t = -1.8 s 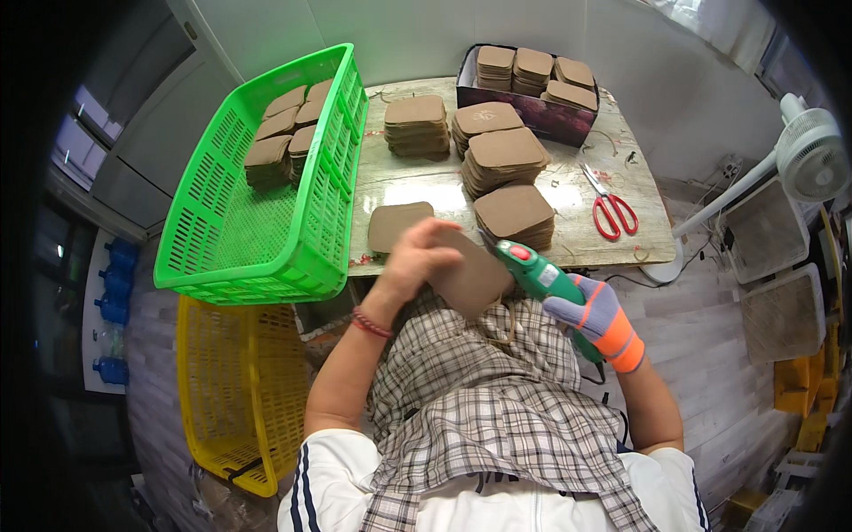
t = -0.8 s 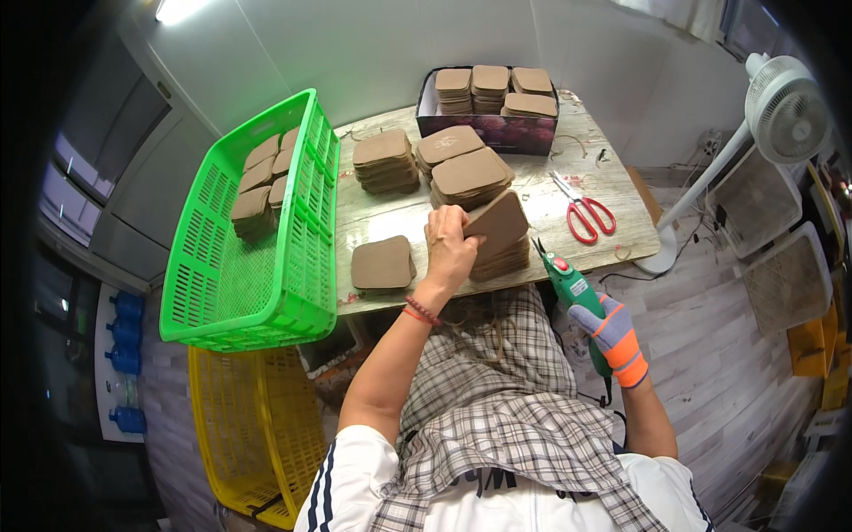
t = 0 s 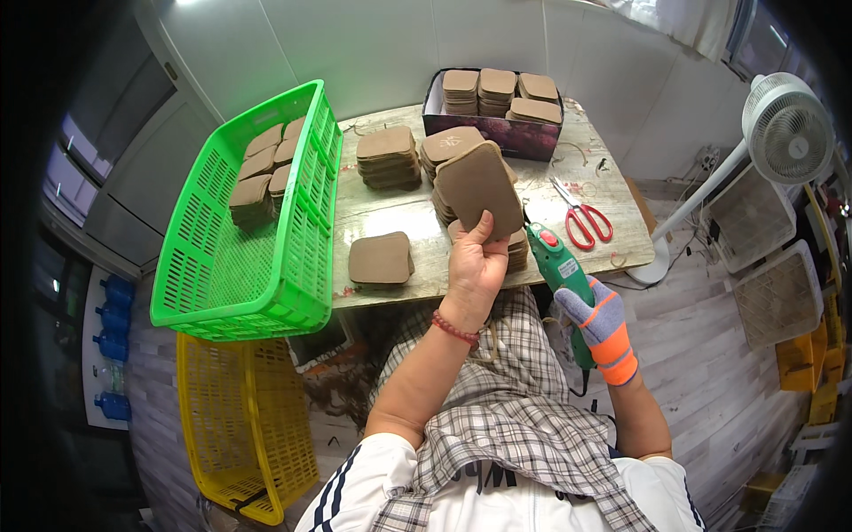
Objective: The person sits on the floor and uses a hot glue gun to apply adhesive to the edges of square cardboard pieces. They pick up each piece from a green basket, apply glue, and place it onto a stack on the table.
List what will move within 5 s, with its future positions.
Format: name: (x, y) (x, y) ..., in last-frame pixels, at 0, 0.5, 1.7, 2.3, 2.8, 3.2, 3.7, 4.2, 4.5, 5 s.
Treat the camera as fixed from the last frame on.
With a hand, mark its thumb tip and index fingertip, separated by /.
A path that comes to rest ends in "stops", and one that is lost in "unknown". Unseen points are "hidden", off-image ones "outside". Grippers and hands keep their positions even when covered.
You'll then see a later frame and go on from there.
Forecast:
green electric cutter: (563, 271) (580, 257) (563, 298) (539, 305) (550, 290) (567, 297) (579, 295) (563, 273) (568, 268) (584, 266)
brown rounded pad: (479, 192) (511, 230) (467, 273) (475, 310) (373, 255) stops
brown rounded pad: (477, 235) (477, 235) (477, 235) (477, 235) (477, 235) (477, 235) (503, 205) (477, 187) (495, 206) (508, 236)
left hand: (485, 214)/(475, 198) (511, 248)/(506, 230) (454, 260)/(448, 244) (478, 293)/(479, 279) (359, 251)/(350, 234) (468, 238)/(456, 220) (474, 222)/(463, 217) (480, 207)/(471, 192) (500, 226)/(491, 206) (498, 255)/(495, 232)
right hand: (560, 293)/(563, 293) (574, 280)/(577, 282) (569, 321)/(571, 322) (544, 328)/(548, 323) (552, 312)/(555, 310) (567, 315)/(571, 315) (576, 312)/(579, 313) (560, 295)/(562, 293) (564, 289)/(568, 291) (583, 290)/(586, 292)

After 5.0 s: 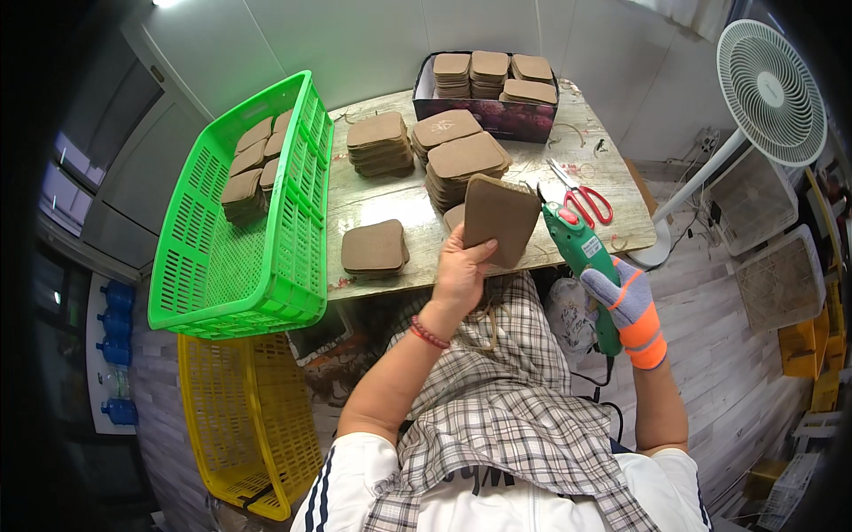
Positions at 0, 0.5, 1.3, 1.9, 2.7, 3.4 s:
green electric cutter: (583, 250) (575, 274) (552, 292) (516, 276) (568, 286) (565, 267)
brown rounded pad: (501, 221) (499, 259) (458, 268) (454, 294) (366, 245) (366, 245)
brown rounded pad: (454, 219) (454, 219) (454, 219) (454, 219) (454, 219) (463, 173)
left hand: (494, 240)/(490, 217) (479, 270)/(489, 245) (451, 251)/(449, 236) (440, 273)/(441, 239) (478, 227)/(463, 208) (463, 193)/(453, 178)
right hand: (583, 275)/(586, 277) (575, 299)/(581, 297) (558, 314)/(562, 311) (522, 301)/(527, 298) (565, 305)/(570, 304) (562, 291)/(567, 284)

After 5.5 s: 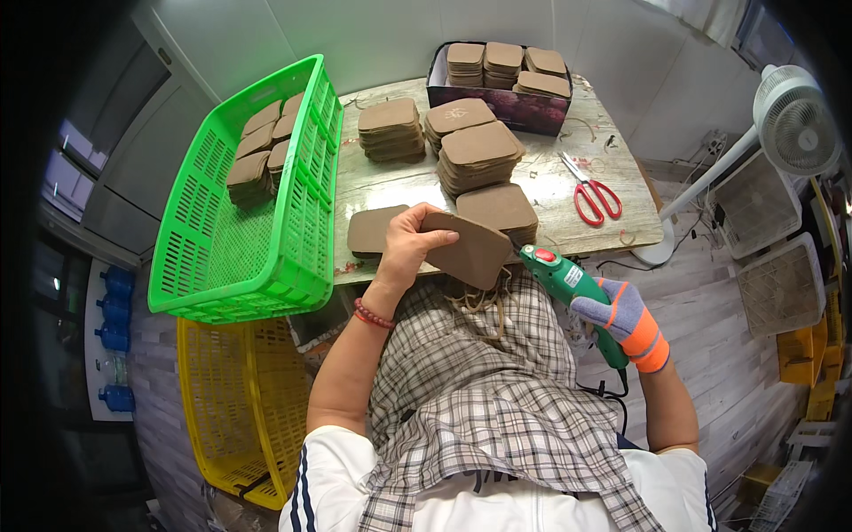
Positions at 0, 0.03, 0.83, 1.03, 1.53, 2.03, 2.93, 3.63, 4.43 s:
green electric cutter: (568, 282) (568, 283) (522, 275) (550, 272) (573, 280) (589, 272) (589, 238) (593, 273) (570, 282)
brown rounded pad: (467, 249) (467, 249) (466, 303) (379, 227) stops
brown rounded pad: (498, 207) (498, 207) (498, 207) (498, 207) (498, 207) (498, 184) (518, 196) (506, 230) (468, 246)
left hand: (456, 237)/(450, 225) (456, 237)/(451, 224) (467, 276)/(472, 248) (374, 220)/(369, 203) (475, 214)/(463, 193) (484, 196)/(471, 190) (522, 215)/(514, 197) (490, 244)/(498, 216) (459, 231)/(455, 217)
right hand: (575, 305)/(578, 306) (573, 306)/(576, 307) (528, 300)/(533, 295) (550, 294)/(554, 290) (572, 299)/(577, 299) (586, 291)/(587, 290) (582, 262)/(585, 265) (595, 299)/(599, 292) (575, 304)/(578, 305)

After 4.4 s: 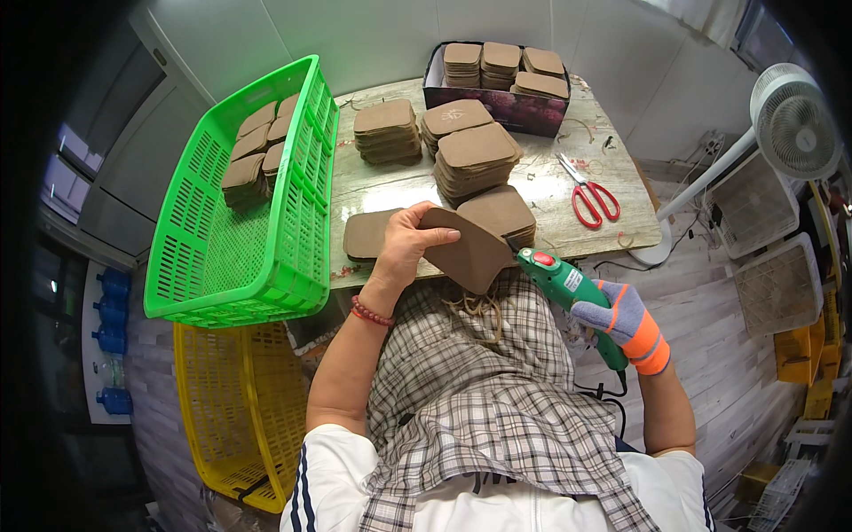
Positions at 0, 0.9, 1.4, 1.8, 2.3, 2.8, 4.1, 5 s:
green electric cutter: (568, 286) (553, 274) (572, 281) (583, 280) (581, 262) (587, 254) (576, 272) (538, 279)
brown rounded pad: (466, 250) (396, 232) (378, 231) stops
brown rounded pad: (498, 211) (498, 211) (498, 211) (507, 205) (493, 164) (519, 196) (486, 254) (479, 292)
left hand: (457, 235)/(452, 221) (393, 227)/(387, 204) (471, 217)/(458, 199) (489, 215)/(476, 203) (495, 184)/(482, 166) (521, 214)/(515, 196) (474, 253)/(473, 231) (483, 278)/(490, 249)
right hand: (574, 308)/(577, 309) (551, 297)/(554, 293) (570, 301)/(574, 297) (580, 301)/(583, 298) (577, 288)/(579, 282) (582, 276)/(585, 276) (578, 300)/(584, 297) (545, 303)/(546, 297)

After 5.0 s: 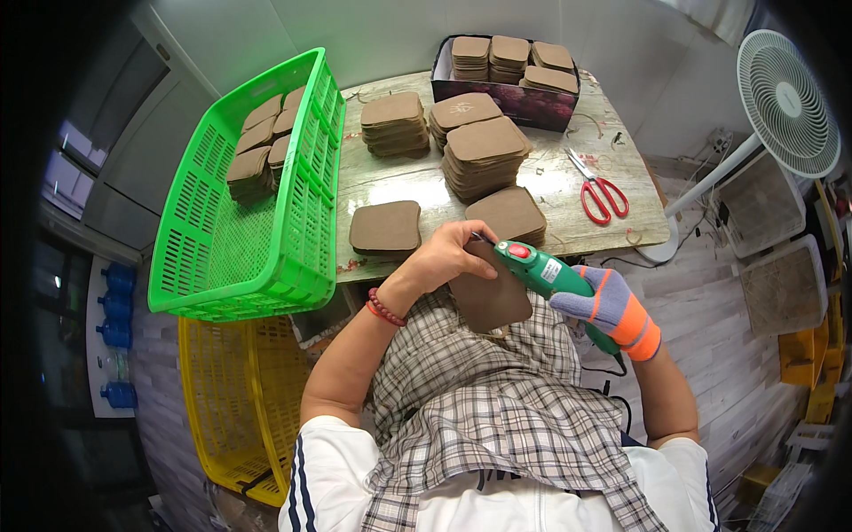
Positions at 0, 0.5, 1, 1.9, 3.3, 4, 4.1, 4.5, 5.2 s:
green electric cutter: (547, 275) (575, 267) (594, 272) (579, 253) (584, 270) (568, 292) (565, 290) (537, 273) (586, 274)
brown rounded pad: (487, 287) (384, 224) (384, 224) (384, 224) (384, 224) (384, 224) (384, 224) (384, 224) hidden
brown rounded pad: (507, 213) (507, 213) (507, 213) (489, 165) (508, 255) (476, 259) (481, 267) (487, 292) (376, 225)
left hand: (491, 274)/(499, 244) (371, 220)/(358, 198) (495, 224)/(483, 196) (496, 184)/(487, 167) (490, 263)/(500, 240) (471, 245)/(466, 229) (479, 253)/(475, 237) (483, 272)/(491, 229) (458, 208)/(451, 190)
right hand: (554, 300)/(555, 294) (575, 290)/(578, 287) (591, 292)/(593, 290) (577, 273)/(579, 275) (583, 298)/(589, 291) (573, 316)/(577, 313) (569, 316)/(574, 312) (544, 300)/(549, 291) (585, 295)/(589, 291)

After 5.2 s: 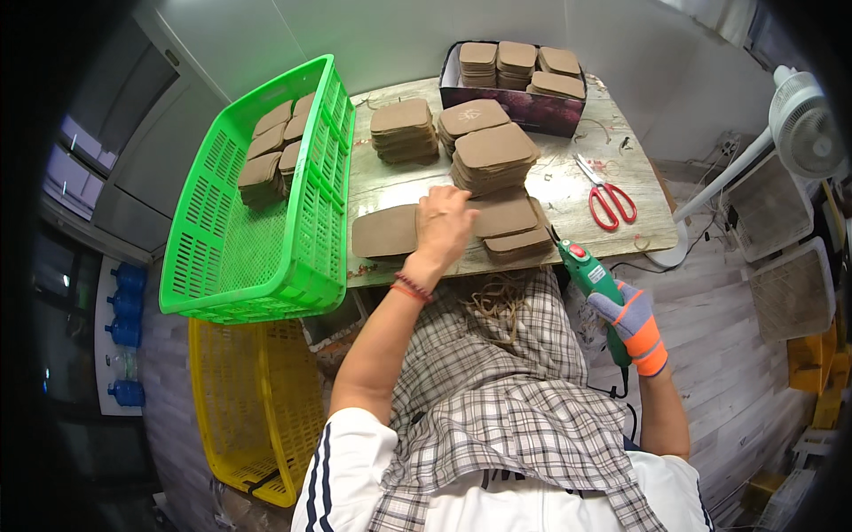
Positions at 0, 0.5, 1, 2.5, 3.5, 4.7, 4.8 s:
green electric cutter: (594, 279) (601, 279) (595, 272) (616, 284) (599, 289) (579, 276) (590, 279)
brown rounded pad: (503, 213) (505, 208) (509, 182) (528, 240) (503, 253) (385, 228) (398, 225)
left hand: (468, 214)/(461, 196) (485, 217)/(472, 202) (509, 202)/(498, 183) (512, 252)/(518, 232) (493, 240)/(485, 225) (370, 217)/(359, 207) (380, 213)/(365, 194)
right hand: (593, 300)/(596, 297) (600, 299)/(603, 299) (591, 297)/(595, 289) (616, 311)/(618, 303) (602, 313)/(604, 313) (582, 297)/(586, 295) (591, 297)/(594, 298)

